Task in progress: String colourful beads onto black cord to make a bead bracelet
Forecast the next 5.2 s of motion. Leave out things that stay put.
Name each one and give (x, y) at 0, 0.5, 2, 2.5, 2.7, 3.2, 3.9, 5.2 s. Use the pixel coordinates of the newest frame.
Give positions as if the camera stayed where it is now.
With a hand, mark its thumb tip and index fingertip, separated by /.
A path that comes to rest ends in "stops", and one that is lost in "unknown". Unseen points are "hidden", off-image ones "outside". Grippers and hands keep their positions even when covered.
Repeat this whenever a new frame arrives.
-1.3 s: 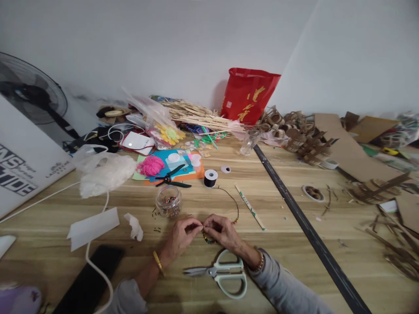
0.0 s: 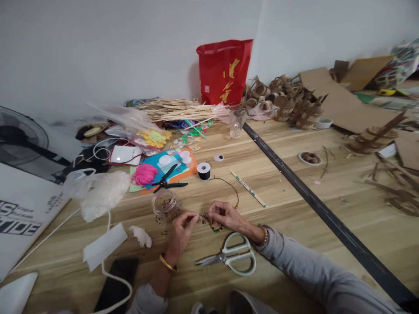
black cord strung with colourful beads: (215, 229) (217, 229) (215, 230) (214, 232) (214, 232) (216, 228) (214, 226) (214, 245)
left hand: (198, 216)/(198, 220) (198, 224)/(200, 220) (203, 216)/(204, 221) (197, 214)/(197, 219) (203, 218)/(202, 217) (202, 222)/(201, 225) (196, 241)/(196, 245) (220, 218)/(220, 222)
right hand: (207, 215)/(210, 216) (208, 214)/(212, 216) (205, 223)/(208, 223) (205, 228)/(208, 226) (205, 227)/(208, 227) (220, 201)/(220, 203) unknown

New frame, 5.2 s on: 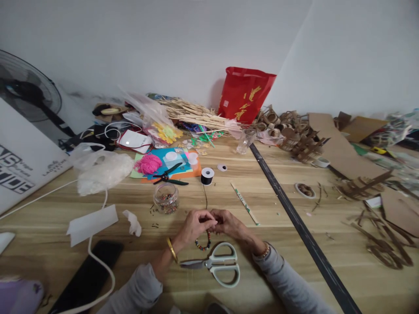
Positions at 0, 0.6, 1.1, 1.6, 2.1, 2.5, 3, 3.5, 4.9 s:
black cord strung with colourful beads: (205, 247) (204, 244) (206, 244) (207, 240) (208, 233) (203, 236) (200, 230) stops
left hand: (217, 223)/(216, 226) (208, 219)/(210, 215) (211, 231)/(212, 234) (211, 231)/(212, 232) (207, 248)/(211, 243) (198, 243)/(203, 243) (190, 234)/(194, 238) (195, 227)/(200, 229) (194, 229)/(204, 229)

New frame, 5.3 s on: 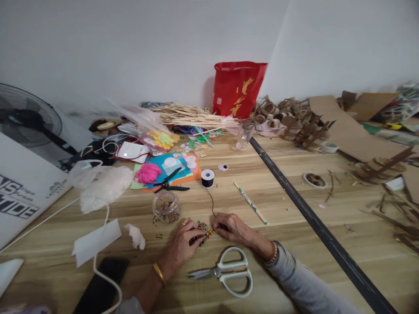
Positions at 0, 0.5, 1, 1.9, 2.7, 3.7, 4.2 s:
left hand: (203, 238)/(207, 235) (201, 238)/(204, 238) (200, 239)/(203, 238) (198, 239)/(202, 238) (196, 239)/(199, 240) (186, 241)/(192, 244) (185, 243)/(190, 247)

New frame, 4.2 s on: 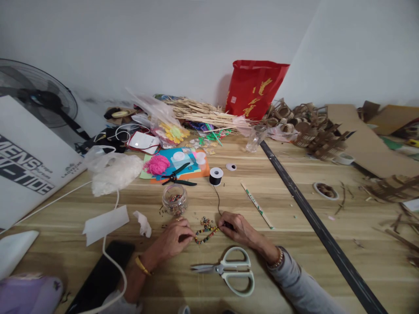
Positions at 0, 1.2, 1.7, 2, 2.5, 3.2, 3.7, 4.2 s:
black cord strung with colourful beads: (206, 237) (207, 237) (208, 237) (209, 236) (210, 236) (212, 235) (213, 234) (215, 232)
left hand: (190, 236)/(195, 240) (193, 241)/(198, 244) (197, 242)/(200, 245) (199, 244)/(201, 245) (201, 242)/(204, 244) (206, 241)/(207, 242) (210, 241)/(211, 240) (212, 239)/(212, 240)

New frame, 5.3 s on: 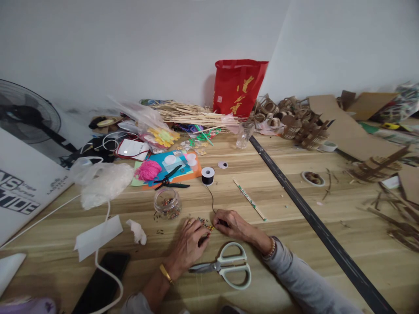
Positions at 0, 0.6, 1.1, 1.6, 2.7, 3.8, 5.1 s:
black cord strung with colourful beads: (210, 229) (210, 229) (210, 228) (211, 228) (209, 239) (207, 247) (212, 253)
left hand: (207, 236)/(210, 236) (208, 236)/(211, 236) (208, 234)/(213, 234) (208, 226)/(213, 227) (213, 229)/(211, 234) (214, 232)/(213, 236) (202, 228)/(206, 227)

